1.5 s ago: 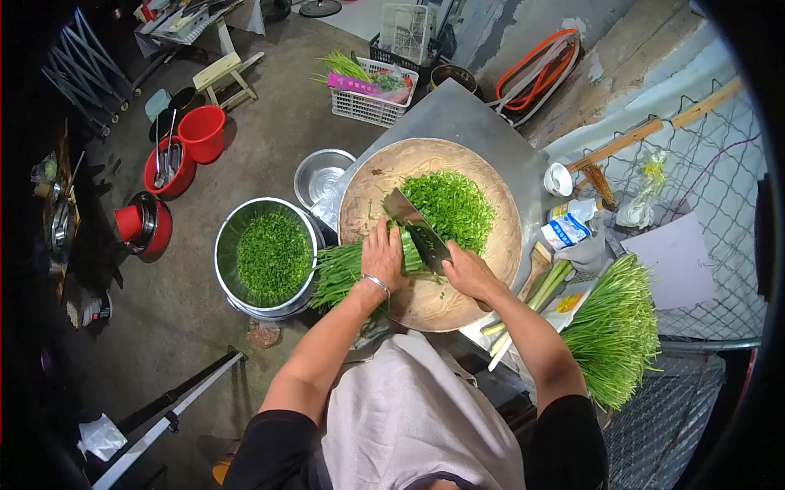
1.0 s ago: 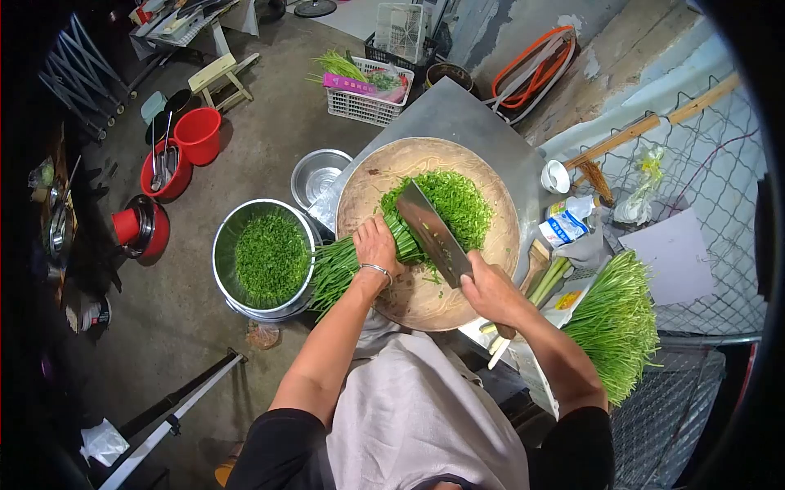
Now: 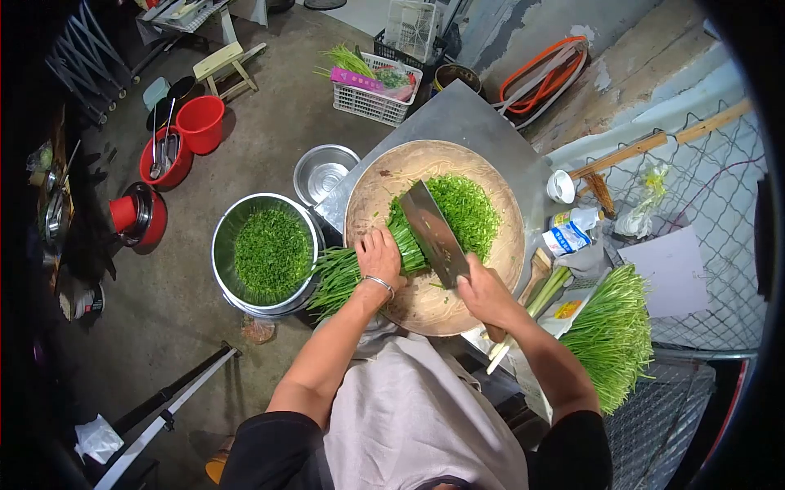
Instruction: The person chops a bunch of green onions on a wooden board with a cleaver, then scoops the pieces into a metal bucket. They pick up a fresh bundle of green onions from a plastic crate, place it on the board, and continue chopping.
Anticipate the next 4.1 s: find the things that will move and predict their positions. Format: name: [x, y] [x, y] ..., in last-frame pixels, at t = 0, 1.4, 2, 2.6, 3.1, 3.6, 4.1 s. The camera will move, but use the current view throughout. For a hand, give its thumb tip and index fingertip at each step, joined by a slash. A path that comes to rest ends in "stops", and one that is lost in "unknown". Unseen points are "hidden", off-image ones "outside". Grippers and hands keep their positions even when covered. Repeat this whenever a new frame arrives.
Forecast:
cleaver with wooden handle: [435, 238] [415, 236] [429, 257] [425, 233] [476, 234] [520, 263] [508, 268]
bunch of green onions: [359, 266] [350, 266] [350, 267] [389, 262] [425, 280] [478, 270] [478, 270]
left hand: [401, 281]/[380, 227] [399, 281]/[383, 228] [394, 282]/[378, 231] [410, 274]/[397, 231] [429, 265]/[409, 204] [473, 195]/[466, 189] [414, 217]/[411, 211]
right hand: [461, 277]/[468, 266] [430, 279]/[438, 268] [453, 294]/[459, 283] [450, 274]/[455, 264] [494, 277]/[499, 265] [518, 308]/[525, 299] [514, 312]/[520, 300]

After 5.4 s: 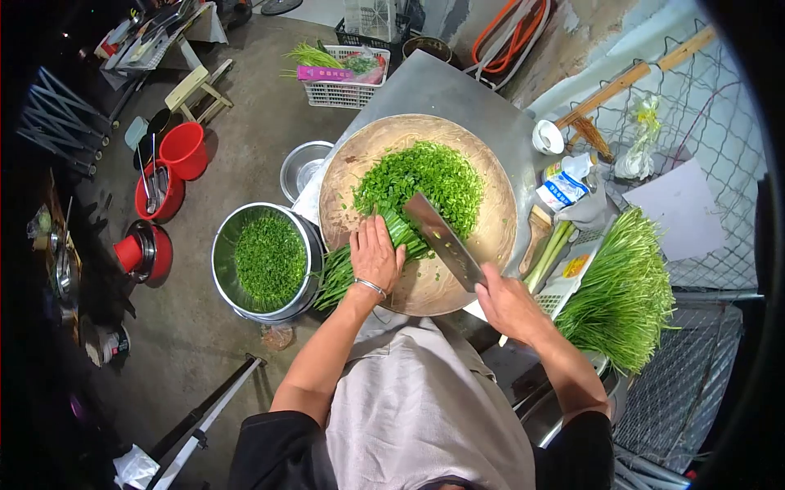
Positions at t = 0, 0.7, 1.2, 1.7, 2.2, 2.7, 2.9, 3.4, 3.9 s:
cleaver with wooden handle: [445, 244] [408, 222] [416, 222] [401, 227] [409, 239] [402, 230] [403, 227] [403, 244] [398, 232]
bunch of green onions: [363, 257] [337, 251] [333, 260] [325, 260] [325, 267] [319, 266] [328, 270] stops
left hand: [400, 246]/[377, 215] [399, 247]/[377, 216] [394, 246]/[369, 218] [392, 244]/[370, 215] [386, 250]/[365, 222] [398, 261]/[363, 223] [396, 275]/[362, 228] [391, 276]/[364, 228] [388, 277]/[355, 229]
right hand: [480, 288]/[487, 274] [436, 252]/[442, 242] [450, 261]/[456, 244] [424, 261]/[430, 249] [443, 276]/[449, 257] [424, 265]/[430, 252] [431, 264]/[439, 252] [431, 278]/[438, 265] [426, 270]/[435, 256]

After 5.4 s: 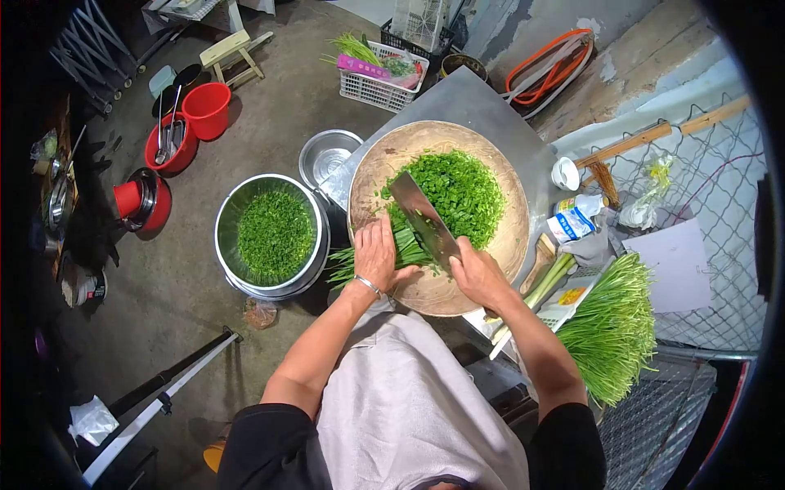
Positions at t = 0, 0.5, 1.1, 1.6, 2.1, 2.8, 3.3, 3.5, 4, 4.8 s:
cleaver with wooden handle: [427, 223] [427, 244] [425, 238] [412, 236] [433, 226] [423, 235] [415, 238] [423, 235] [417, 241] [424, 237]
bunch of green onions: [378, 254] [375, 259] [376, 258] [373, 263] [386, 248] [384, 254] [382, 254] [387, 250] [385, 254] [391, 244]
left hand: [413, 264]/[386, 214] [401, 256]/[387, 225] [394, 257]/[379, 227] [405, 274]/[386, 233] [411, 262]/[391, 219] [400, 255]/[399, 243] [391, 252]/[393, 248] [390, 250]/[391, 246] [388, 254]/[389, 250] [406, 261]/[410, 249]
right hand: [452, 259]/[461, 250] [452, 277]/[461, 269] [451, 275]/[459, 262] [435, 271]/[443, 261] [458, 263]/[467, 254] [443, 274]/[451, 265] [438, 275]/[445, 266] [444, 269]/[451, 259] [440, 276]/[448, 267] [452, 269]/[459, 261]

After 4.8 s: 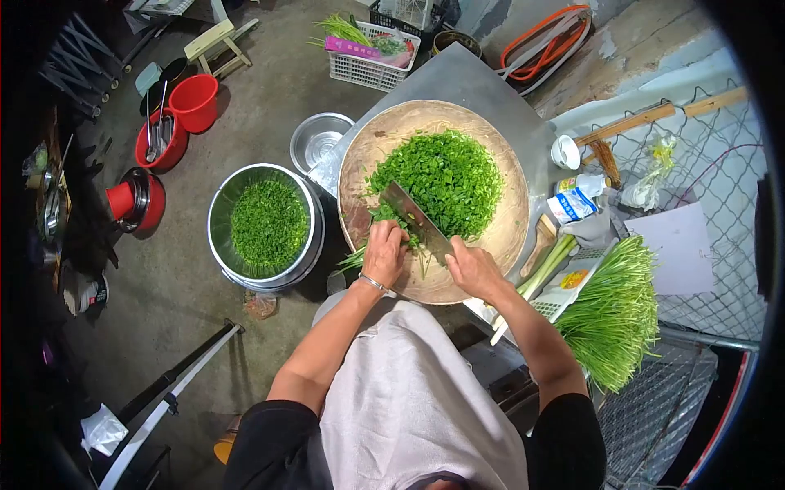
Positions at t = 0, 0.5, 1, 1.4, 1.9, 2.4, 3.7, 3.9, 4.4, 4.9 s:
cleaver with wooden handle: [418, 224] [434, 230] [410, 233] [407, 240] [424, 232] [412, 238] [410, 246] [412, 248] [404, 254] [404, 244]
left hand: [401, 250]/[404, 237] [403, 256]/[393, 234] [391, 254]/[389, 248] [388, 259]/[386, 253] [385, 252]/[385, 246] [383, 252]/[383, 247] [380, 259]/[379, 254] [367, 256]/[367, 249] [307, 272]/[307, 267] [293, 335]/[291, 329]
right hand: [449, 257]/[456, 248] [464, 269]/[472, 259] [439, 271]/[447, 262] [438, 273]/[445, 264] [452, 274]/[460, 264] [442, 272]/[449, 262] [443, 278]/[450, 267] [445, 282]/[450, 269] [442, 286]/[446, 271] [443, 263]/[445, 249]

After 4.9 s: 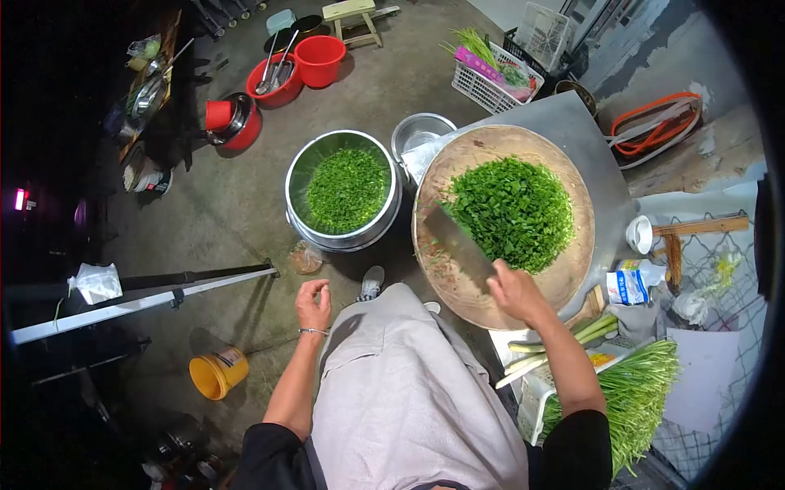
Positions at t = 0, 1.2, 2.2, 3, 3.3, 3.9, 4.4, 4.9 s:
cleaver with wooden handle: [462, 247] [516, 303] [506, 282] [450, 248] [355, 200] [457, 198] [567, 306] [546, 261]
pile of chopped green onions: [512, 212] [523, 215] [526, 213] [455, 202] [343, 172] [506, 186] [541, 204] [546, 208]
left hand: [323, 287]/[324, 281] [492, 244]/[511, 183] [512, 261]/[525, 232] [436, 226]/[439, 189] [345, 194]/[340, 167] [374, 145]/[382, 145] [512, 179]/[511, 154] [535, 241]/[545, 190]
right hand: [489, 280]/[496, 268] [486, 321]/[486, 324] [487, 287]/[488, 290] [422, 261]/[425, 263] [337, 220]/[345, 219] [432, 243]/[430, 242] [553, 329]/[546, 334] [532, 282]/[528, 288]

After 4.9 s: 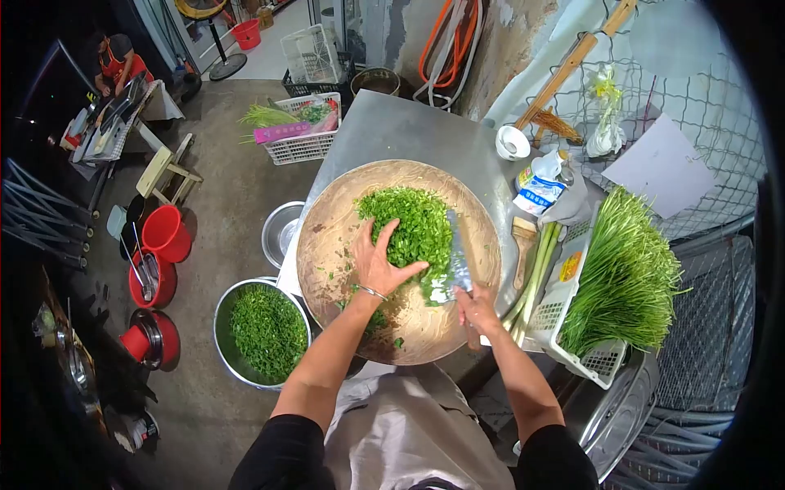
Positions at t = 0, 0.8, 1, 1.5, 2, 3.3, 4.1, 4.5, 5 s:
cleaver with wooden handle: [451, 261] [431, 297] [430, 303] [334, 337] [257, 334] [443, 200] [400, 239] [293, 294] [245, 314]
pile of chopped green onions: [408, 233] [397, 253] [396, 260] [315, 313] [347, 252] [407, 215] [378, 241] [276, 297] [239, 341]
left hand: [424, 264]/[395, 219] [419, 286]/[404, 255] [415, 291]/[400, 261] [305, 337]/[276, 312] [238, 335]/[229, 329] [405, 226]/[375, 192] [398, 249]/[371, 223] [282, 308]/[248, 288] [209, 326]/[214, 319]
right hand: [455, 287]/[457, 293] [424, 316]/[427, 322] [422, 323]/[426, 329] [332, 360]/[338, 365] [271, 371]/[271, 356] [466, 215]/[474, 226] [415, 275]/[419, 284] [313, 327]/[322, 333] [269, 352]/[272, 341]

